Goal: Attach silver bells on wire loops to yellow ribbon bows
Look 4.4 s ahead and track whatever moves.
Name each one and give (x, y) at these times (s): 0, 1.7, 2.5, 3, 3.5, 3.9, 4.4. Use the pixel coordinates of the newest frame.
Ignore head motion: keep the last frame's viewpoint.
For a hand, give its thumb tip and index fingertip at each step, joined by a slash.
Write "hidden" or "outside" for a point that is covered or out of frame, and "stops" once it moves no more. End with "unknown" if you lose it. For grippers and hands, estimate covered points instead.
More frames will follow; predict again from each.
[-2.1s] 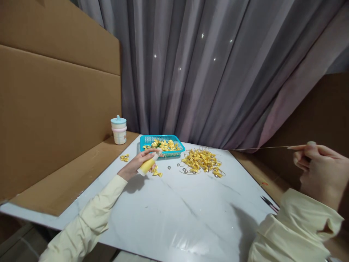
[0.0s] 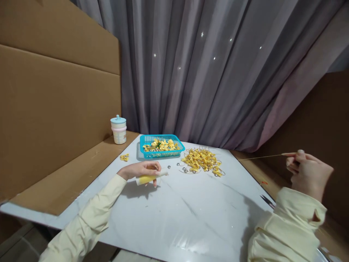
yellow thread spool: (149, 178) (137, 153) (130, 139) (163, 155) (177, 158) stops
pink and black thread snips: (268, 202) (268, 202) (268, 202) (269, 198) (270, 185) (208, 175) (192, 169)
left hand: (160, 174)/(159, 173) (137, 139)/(146, 142) (135, 130)/(138, 132) (177, 153)/(169, 156) (191, 152)/(192, 160) (191, 154)/(185, 160) (193, 156)/(185, 160)

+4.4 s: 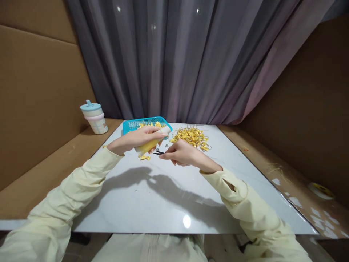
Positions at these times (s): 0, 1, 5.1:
pink and black thread snips: (160, 153) (160, 150) (256, 157)
right hand: (160, 156)/(174, 163) (159, 152)/(170, 159) (254, 144)/(248, 153)

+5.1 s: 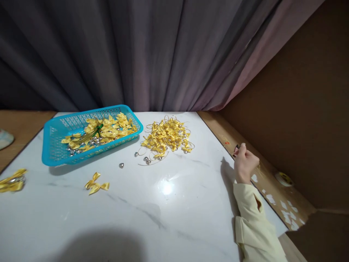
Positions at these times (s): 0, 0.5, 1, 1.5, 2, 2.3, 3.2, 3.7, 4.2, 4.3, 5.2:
length of yellow thread: hidden hidden hidden (173, 151) (172, 151) (158, 170) hidden hidden hidden hidden hidden
yellow ribbon bow: (93, 180) (93, 180) (93, 180) (93, 180) (93, 180) (93, 180) (93, 180) (93, 180) (93, 180) (92, 180) (79, 170)
yellow ribbon bow: (99, 188) (99, 188) (99, 188) (99, 188) (99, 188) (99, 188) (99, 188) (99, 188) (99, 188) (102, 186) (87, 174)
right hand: (242, 144)/(234, 154) (174, 155)/(179, 154) (169, 151)/(174, 153) (174, 152)/(174, 154) (175, 146)/(178, 148) (162, 194)/(151, 156) (136, 225)/(145, 229) (152, 217)/(158, 222) (152, 221)/(160, 225) stops

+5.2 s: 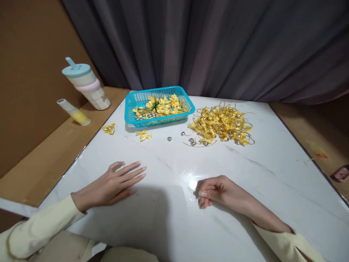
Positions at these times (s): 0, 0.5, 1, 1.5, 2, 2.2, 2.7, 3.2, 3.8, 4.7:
left hand: (132, 186)/(145, 177) (113, 164)/(126, 155) (112, 167)/(123, 154) (110, 161)/(119, 153) (116, 182)/(124, 163) (117, 183)/(123, 164) (118, 183)/(119, 168) (123, 191)/(122, 169) (125, 190)/(127, 168) (139, 194)/(134, 171)
right hand: (197, 192)/(202, 201) (198, 193)/(204, 202) (208, 194)/(213, 206) (215, 174)/(223, 185) (138, 164)/(137, 170) (135, 164)/(135, 171) (141, 170)/(133, 166) (135, 175)/(130, 171) (131, 175)/(124, 168) (259, 173)/(251, 163)

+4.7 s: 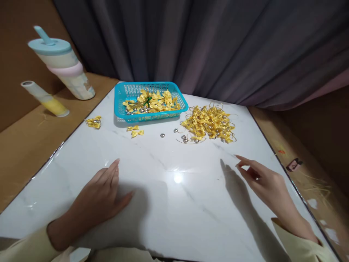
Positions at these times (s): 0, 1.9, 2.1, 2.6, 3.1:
length of yellow thread: hidden hidden hidden (165, 154) (158, 154)
left hand: (132, 192)/(126, 168) (123, 161)/(127, 156) (156, 163)/(159, 149) (170, 160)/(169, 168) (154, 162)/(145, 172)
right hand: (243, 167)/(236, 158) (211, 155)/(211, 157) (175, 155)/(171, 162) (163, 145)/(164, 154) (166, 149)/(164, 156)

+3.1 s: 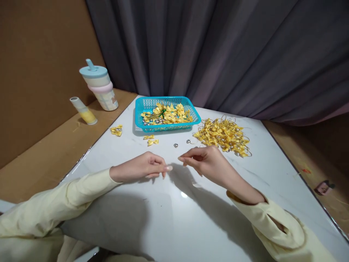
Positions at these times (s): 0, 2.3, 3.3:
left hand: (172, 169)/(163, 179) (134, 192)/(139, 170) (140, 191)/(138, 172)
right hand: (182, 159)/(180, 165) (162, 179)/(160, 187) unknown

